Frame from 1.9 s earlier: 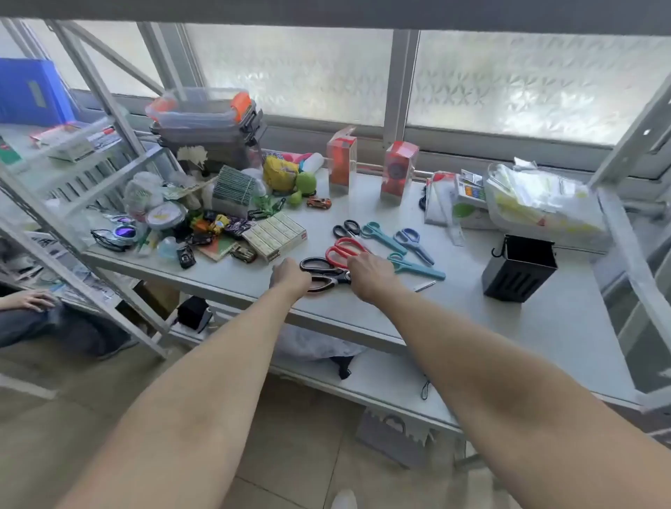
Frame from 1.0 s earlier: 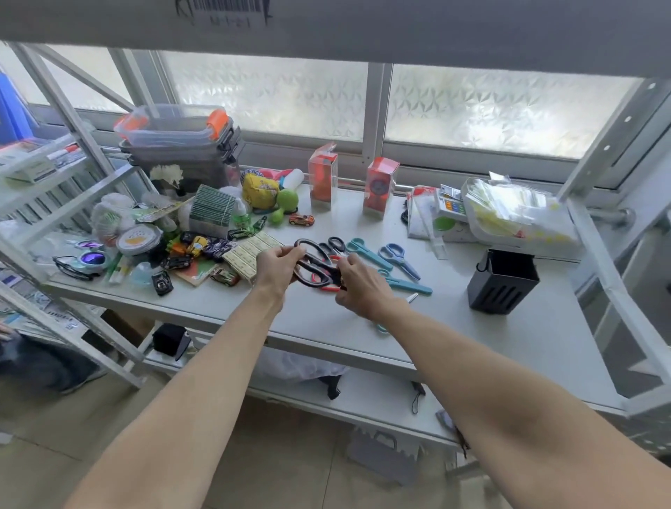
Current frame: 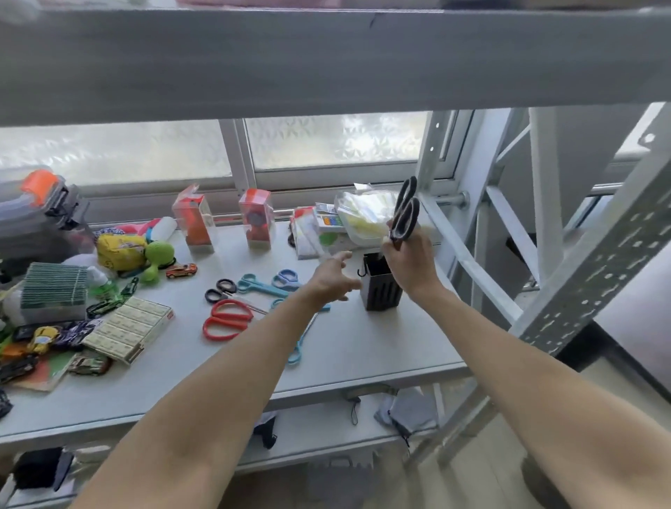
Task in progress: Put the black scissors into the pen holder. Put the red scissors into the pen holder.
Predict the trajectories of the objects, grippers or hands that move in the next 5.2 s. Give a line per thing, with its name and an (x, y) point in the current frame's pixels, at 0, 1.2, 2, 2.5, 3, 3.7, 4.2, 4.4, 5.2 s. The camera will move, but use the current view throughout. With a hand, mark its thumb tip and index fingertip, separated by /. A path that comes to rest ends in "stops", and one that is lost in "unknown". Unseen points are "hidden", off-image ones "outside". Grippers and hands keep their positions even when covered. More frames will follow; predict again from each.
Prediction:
large black scissors: (404, 215) (373, 255) stops
red scissors: (231, 321) (231, 321) (231, 321) (232, 322) (265, 234) (408, 219) (386, 242) (381, 245) (388, 253)
left hand: (360, 284)/(350, 253) (377, 289)/(365, 259) (200, 322)/(189, 310) (214, 311)/(212, 314) (233, 218)/(246, 231) (379, 286)/(371, 258) (379, 287)/(371, 262) (379, 288)/(371, 261) (333, 283)/(326, 271)
right hand: (390, 239)/(389, 231) (391, 222)/(378, 259) (262, 319)/(263, 316) (265, 319)/(255, 315) (273, 251)/(270, 238) (403, 215)/(394, 233) (380, 234)/(378, 254) (388, 228)/(394, 272) (355, 192)/(345, 212)

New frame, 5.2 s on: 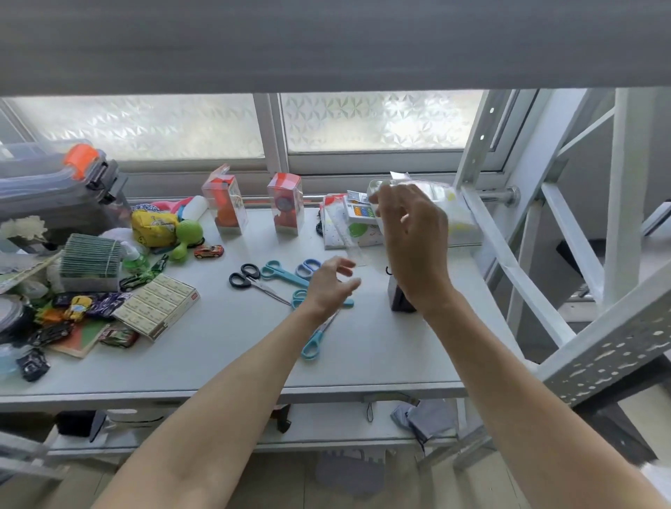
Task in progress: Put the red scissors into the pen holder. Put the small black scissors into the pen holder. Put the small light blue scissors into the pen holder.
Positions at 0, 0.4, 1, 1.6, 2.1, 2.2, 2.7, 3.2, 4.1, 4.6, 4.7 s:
small black scissors: (252, 280) (252, 280) (246, 296) (321, 232) (482, 214) (475, 222) (442, 247) (446, 258) stops
small light blue scissors: (315, 341) (315, 341) (315, 341) (315, 341) (315, 341) (315, 341) (315, 341) (315, 341) (327, 327) (514, 272) (517, 251)
left hand: (359, 280)/(353, 266) (234, 290)/(229, 270) (235, 288)/(231, 294) (266, 236)/(270, 244) (402, 286)/(387, 244) (405, 289)/(391, 246) (407, 285)/(401, 257) (348, 287)/(341, 271) (337, 340)/(325, 314) (389, 295)/(373, 257) (404, 293)/(383, 250)
right hand: (392, 185)/(378, 207) (281, 282)/(279, 289) (270, 308)/(267, 297) (310, 235)/(314, 249) (464, 202)/(451, 229) (460, 210)/(450, 238) (423, 232)/(425, 252) (461, 226)/(446, 231) (336, 334)/(333, 322) (503, 261)/(497, 262) (506, 240)/(501, 246)

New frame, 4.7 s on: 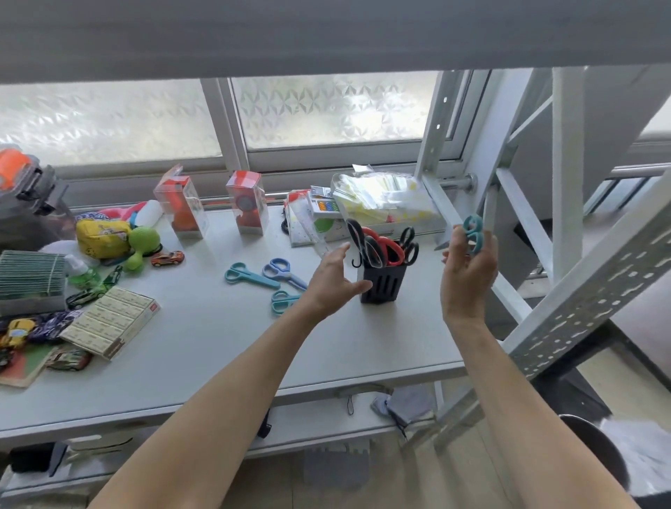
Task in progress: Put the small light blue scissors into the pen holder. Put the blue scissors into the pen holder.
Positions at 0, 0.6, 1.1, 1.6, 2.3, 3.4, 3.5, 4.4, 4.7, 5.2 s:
small light blue scissors: (472, 235) (402, 230) hidden hidden hidden hidden hidden (387, 261) stops
light blue scissors with blade cover: (283, 301) (283, 301) (283, 301) (283, 301) (300, 301) (399, 239) (398, 241) (392, 258) stops
blue scissors: (282, 272) (282, 272) (282, 272) (282, 272) (282, 272) (282, 272) (282, 272) (282, 272) (277, 269) (294, 292)
light blue scissors with blade cover: (248, 276) (248, 276) (248, 276) (248, 276) (248, 276) (248, 276) (248, 276) (248, 276) (251, 278) (258, 297)
left hand: (370, 285)/(347, 243) (381, 275)/(366, 250) (376, 275)/(360, 245) (271, 300)/(266, 290) (307, 294)/(300, 293) (374, 278)/(366, 254) (374, 278)/(366, 253) (240, 282)/(237, 261) (239, 284)/(245, 265) (253, 295)/(254, 279)
right hand: (461, 225)/(458, 231) (394, 225)/(395, 245) (397, 222)/(389, 245) (303, 273)/(298, 274) (320, 308)/(316, 296) (395, 228)/(395, 240) (395, 226)/(393, 239) (291, 265)/(288, 273) (297, 281)/(284, 264) (308, 305)/(305, 284)

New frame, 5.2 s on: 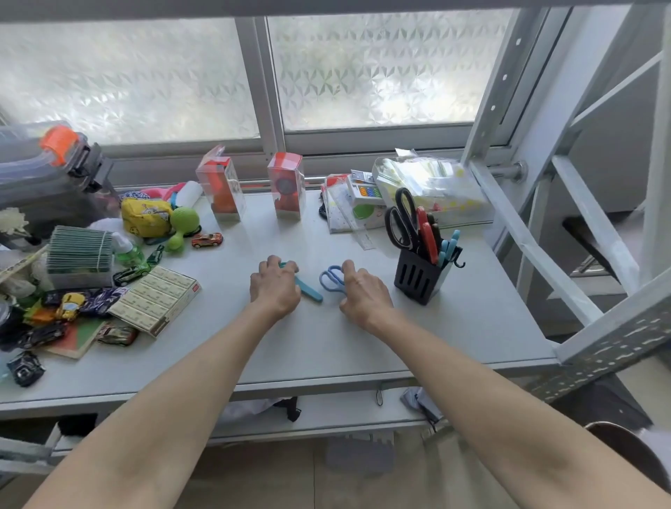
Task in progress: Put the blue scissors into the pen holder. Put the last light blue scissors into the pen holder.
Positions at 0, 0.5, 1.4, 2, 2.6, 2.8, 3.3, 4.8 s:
blue scissors: (335, 279) (493, 256) (461, 226) (456, 241) stops
light blue scissors with blade cover: (300, 283) (289, 278) (289, 278) (289, 278) (290, 279) (295, 285) (432, 292) (462, 224)
left hand: (293, 281)/(294, 265) (402, 269)/(392, 235) (416, 267)/(422, 257) (316, 264)/(311, 242) (276, 273)/(275, 271) (283, 272)/(285, 277) (352, 252)/(353, 257) (408, 270)/(419, 250)
right hand: (350, 293)/(347, 272) (468, 269)/(493, 242) (454, 245)/(460, 229) (396, 298)/(390, 293) (315, 291)/(309, 283) (316, 293)/(319, 285) (414, 294)/(415, 302) (440, 285)/(463, 239)

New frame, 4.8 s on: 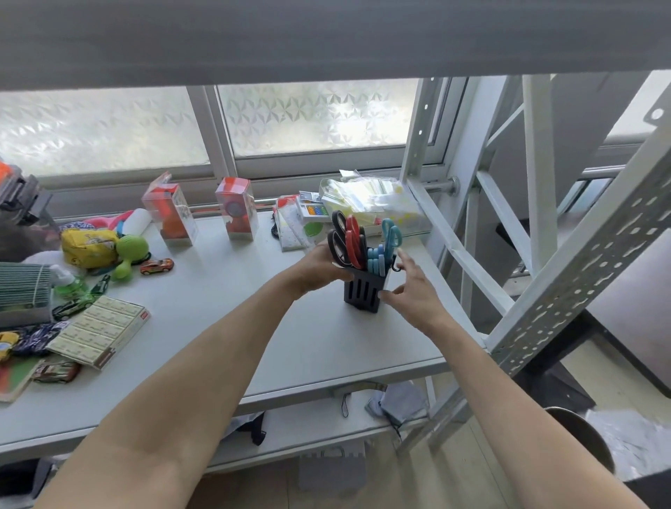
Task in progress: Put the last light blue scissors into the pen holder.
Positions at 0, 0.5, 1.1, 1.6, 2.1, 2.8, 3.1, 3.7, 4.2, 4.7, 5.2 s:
light blue scissors with blade cover: (390, 238) (390, 238) (378, 230) (379, 234) (378, 248) (377, 252) (379, 250) (370, 251) (378, 254) stops
left hand: (349, 280)/(359, 260) (372, 277)/(355, 235) (375, 272)/(347, 233) (371, 266)/(349, 233) (370, 266)/(347, 240) (365, 268)/(350, 240) (366, 268)/(352, 240) (362, 264)/(349, 237) (361, 264)/(346, 235) (362, 265)/(348, 237) (372, 274)/(359, 254)
right hand: (381, 291)/(397, 248) (373, 282)/(375, 244) (378, 229)/(379, 211) (376, 234)/(376, 221) (361, 265)/(351, 241) (370, 269)/(361, 246) (372, 267)/(368, 248) (362, 245)/(374, 243) (376, 240)/(371, 241) (371, 239)/(366, 240) (371, 251)/(365, 241)

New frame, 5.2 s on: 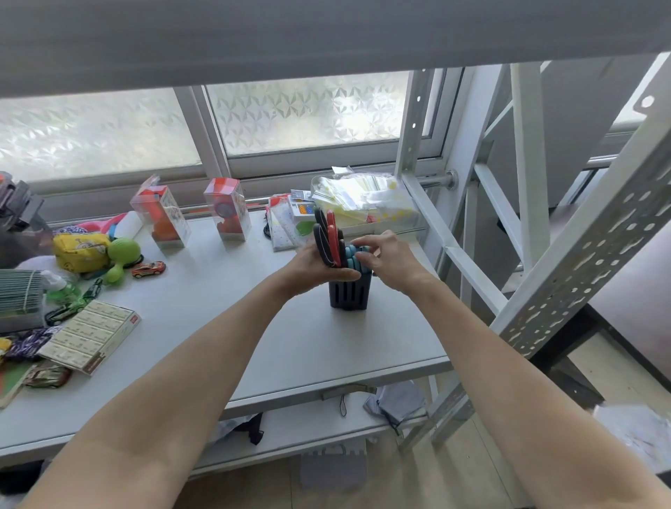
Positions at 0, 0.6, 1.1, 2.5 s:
left hand: (359, 276)/(347, 254) (355, 268)/(340, 228) (360, 271)/(336, 231) (343, 293)/(338, 279)
right hand: (358, 251)/(353, 240) (358, 246)/(338, 228) (363, 248)/(365, 217) (360, 297)/(355, 282)

